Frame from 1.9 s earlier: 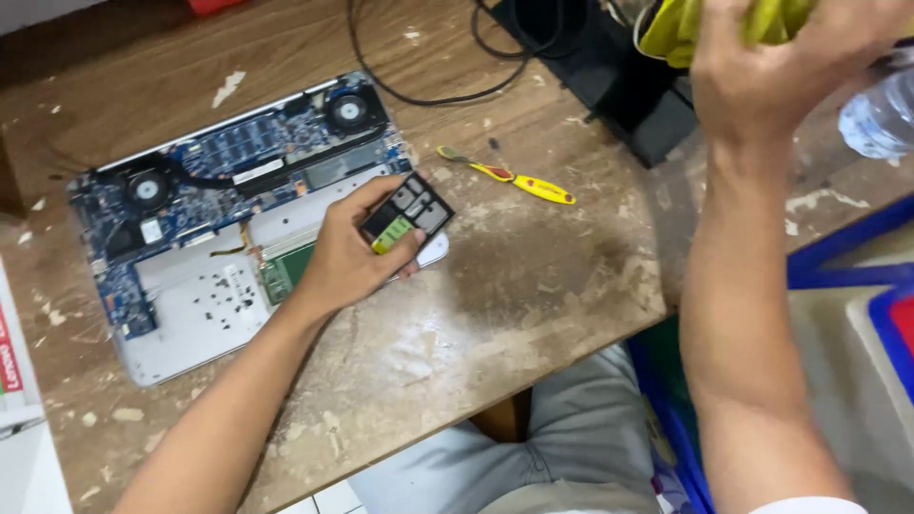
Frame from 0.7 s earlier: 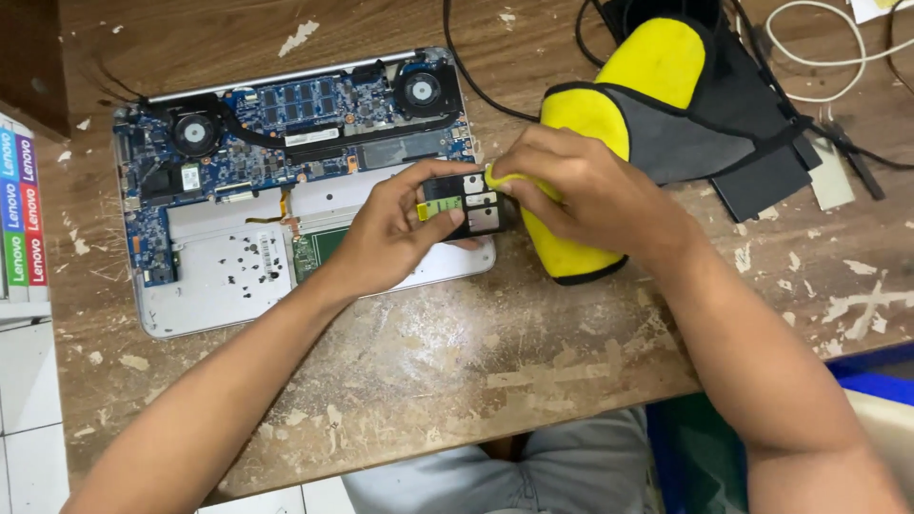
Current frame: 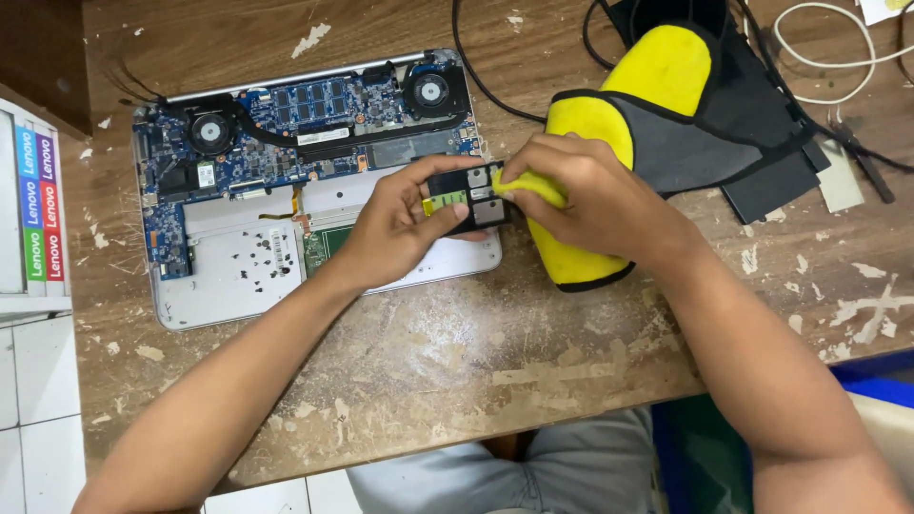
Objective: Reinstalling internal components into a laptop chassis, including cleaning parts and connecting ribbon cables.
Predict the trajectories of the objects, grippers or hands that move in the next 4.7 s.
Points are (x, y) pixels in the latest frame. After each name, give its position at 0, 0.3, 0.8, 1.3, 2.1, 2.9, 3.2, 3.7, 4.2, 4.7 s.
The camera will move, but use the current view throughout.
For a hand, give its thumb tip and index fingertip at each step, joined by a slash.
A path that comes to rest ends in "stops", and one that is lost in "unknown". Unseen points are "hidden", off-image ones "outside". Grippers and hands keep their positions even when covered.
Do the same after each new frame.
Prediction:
small black laptop module with ribbon cable: (467, 198) (467, 204) (469, 215) (468, 211) (471, 210) (466, 199) (464, 188) (470, 191) (464, 179) (471, 171)
yellow and grey microfiber cloth: (640, 136) (641, 139) (638, 141) (617, 146) (614, 149) (620, 155) (625, 153) (617, 154) (629, 153) (603, 172)
left hand: (470, 208)/(487, 156) (464, 210)/(483, 159) (466, 230)/(490, 180) (464, 222)/(485, 173) (471, 227)/(489, 185) (469, 207)/(482, 164) (464, 199)/(474, 155) (459, 200)/(472, 155) (458, 193)/(471, 148) (451, 185)/(468, 150)
right hand: (512, 195)/(502, 188) (514, 206)/(502, 198) (513, 191)/(501, 182) (505, 196)/(497, 194) (506, 173)/(499, 176) (503, 203)/(494, 204) (508, 182)/(501, 181) (494, 205)/(483, 204) (502, 181)/(496, 178) (476, 227)/(466, 221)

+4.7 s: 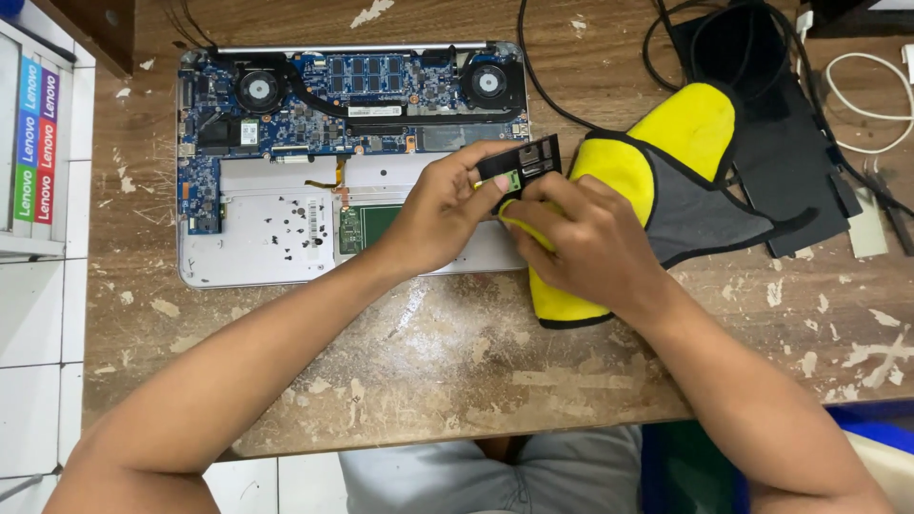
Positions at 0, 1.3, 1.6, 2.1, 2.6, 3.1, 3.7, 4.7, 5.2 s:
small black laptop module with ribbon cable: (520, 167) (541, 173) (534, 180) (525, 175) (520, 175) (527, 185) (536, 195) (502, 139) (497, 214)
yellow and grey microfiber cloth: (660, 186) (652, 193) (654, 195) (665, 188) (693, 175) (711, 176) (734, 175) (722, 162) (722, 162)
left hand: (498, 178)/(519, 145) (503, 171)/(553, 164) (509, 186)/(548, 172) (499, 174)/(533, 155) (489, 169)/(521, 148) (505, 183)/(526, 156) (509, 189)/(537, 166) (469, 145)/(475, 138) (506, 253)/(485, 188)
right hand: (519, 223)/(511, 217) (510, 212)/(505, 221) (519, 235)/(508, 241) (530, 233)/(527, 229) (560, 187)/(557, 177) (561, 174)/(565, 161) (590, 142)/(603, 144) (575, 193)/(569, 177) (554, 210)/(536, 172)

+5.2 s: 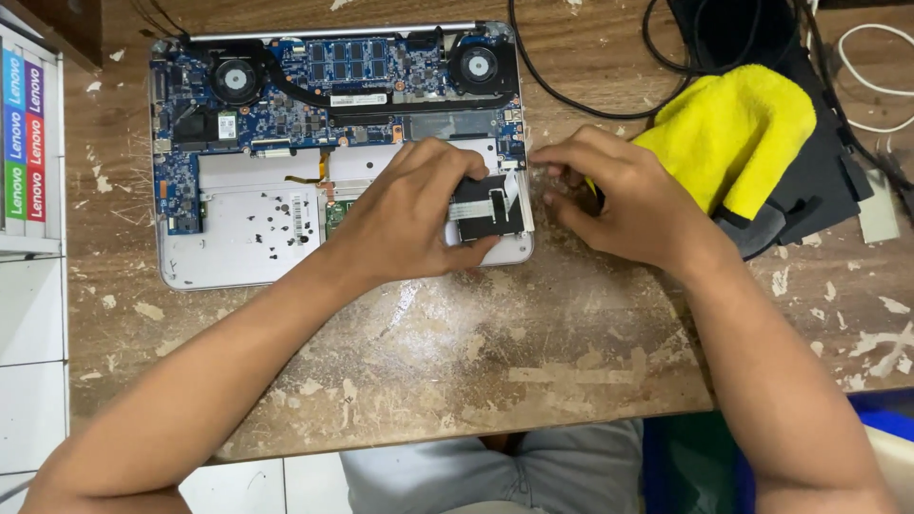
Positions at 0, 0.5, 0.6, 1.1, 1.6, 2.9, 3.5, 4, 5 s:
left hand: (501, 245)/(477, 178) (495, 252)/(485, 175) (494, 251)/(483, 176) (492, 246)/(485, 173) (489, 257)/(493, 172) (491, 239)/(500, 213) (491, 242)/(490, 222) (495, 239)/(494, 218) (497, 224)/(495, 210)
right hand: (550, 199)/(531, 160) (532, 243)/(517, 183) (531, 244)/(518, 183) (530, 239)/(518, 181) (528, 228)/(515, 187) (519, 242)/(511, 169) (529, 215)/(527, 208) (529, 216)/(534, 208) (591, 184)/(589, 155)

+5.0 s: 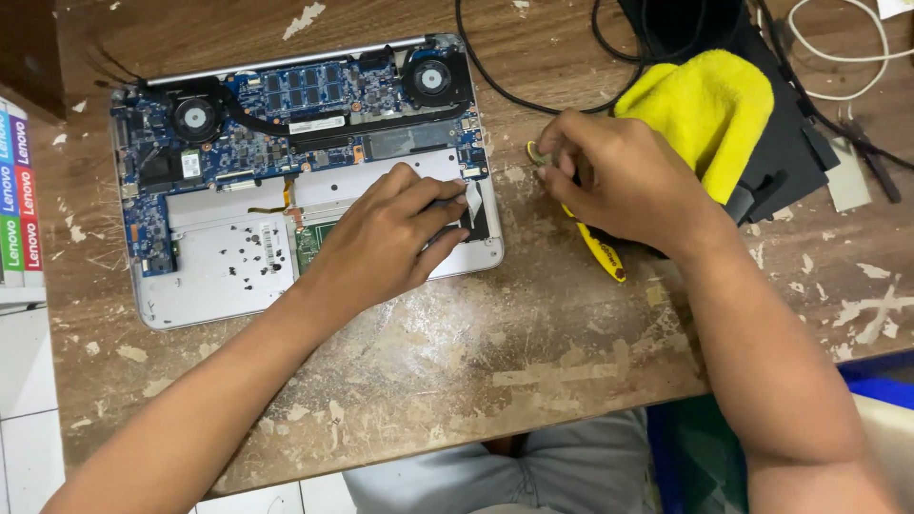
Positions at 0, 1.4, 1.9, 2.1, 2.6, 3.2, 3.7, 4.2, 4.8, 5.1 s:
yellow and grey microfiber cloth: (700, 126) (700, 126) (702, 131) (723, 124) (735, 123) (717, 140) stops
yellow toothbrush: (581, 226) (581, 226) (581, 226) (581, 226) (581, 226) (581, 226) (541, 235) (540, 211) (536, 206) (528, 196)
right hand: (554, 182)/(548, 154) (527, 216)/(522, 191) (551, 167)/(559, 134) (565, 154)/(598, 138) (564, 149)/(621, 156) (533, 191)/(582, 203) (520, 232)/(552, 225) (528, 220)/(552, 217) (532, 209)/(550, 212) (535, 209)/(547, 210)

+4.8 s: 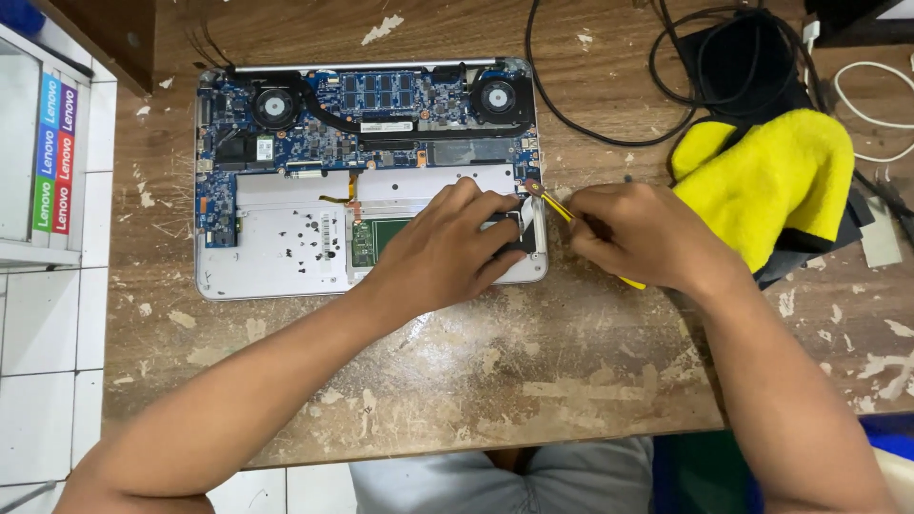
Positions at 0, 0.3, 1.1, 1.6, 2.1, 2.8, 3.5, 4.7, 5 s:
yellow toothbrush: (583, 228) (576, 218) (573, 209) (568, 236) (566, 226) (570, 220) (565, 215) (553, 217) (567, 210)
left hand: (517, 254)/(510, 239) (519, 253)/(513, 235) (518, 252)/(496, 220) (507, 249)/(503, 208) (512, 246)/(500, 221) (512, 250)/(502, 212) (517, 250)/(506, 213) (510, 234)/(508, 232) (521, 238)/(517, 221)
right hand: (577, 231)/(594, 237) (580, 232)/(592, 234) (549, 217)/(540, 200) (541, 243)/(546, 242) (547, 231)/(542, 230) (542, 225)/(545, 225) (542, 220)/(545, 220) (535, 223)/(540, 221) (554, 211)/(552, 217)

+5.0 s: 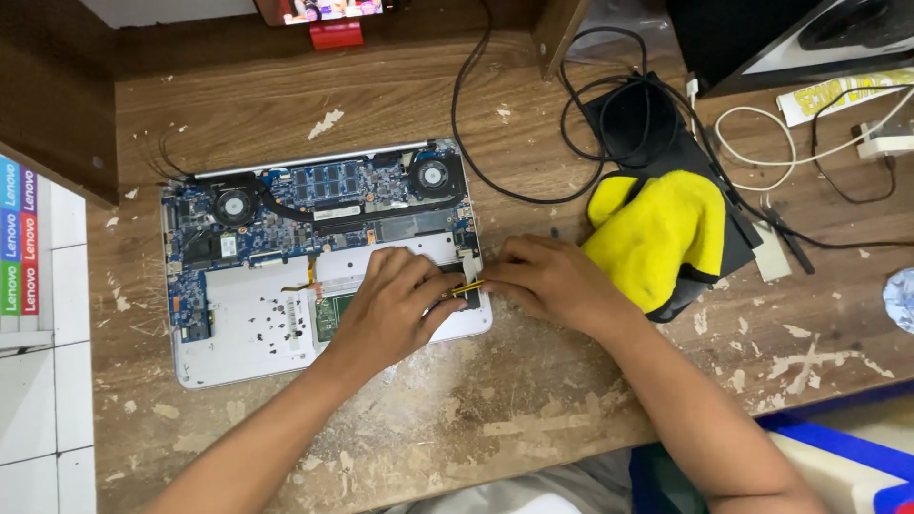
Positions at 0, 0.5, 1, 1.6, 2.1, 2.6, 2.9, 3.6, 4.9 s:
small black laptop module with ribbon cable: (460, 286) (461, 288) (458, 292) (458, 293) (460, 293) (462, 292) (464, 292) (458, 295) (445, 297)
yellow toothbrush: (493, 281) (494, 289) (495, 278) (498, 283) (497, 286) (500, 285) (502, 283) (499, 287) (454, 197)
black tweezers: (788, 240) (788, 240) (788, 240) (788, 240) (788, 240) (788, 240) (788, 240) (781, 235) (484, 264)
left hand: (463, 301)/(458, 287) (458, 305)/(455, 285) (458, 307)/(458, 280) (457, 306)/(454, 283) (457, 307)/(456, 284) (454, 297)/(455, 292) (458, 300)/(457, 282) (456, 298)/(451, 292) (409, 253)/(413, 255)
right hand: (486, 278)/(486, 281) (486, 289)/(495, 293) (485, 282)/(490, 282) (483, 287)/(489, 284) (479, 289)/(484, 287) (513, 276)/(519, 269) (826, 218)/(840, 229) (783, 256)/(791, 250) (484, 275)/(476, 265)

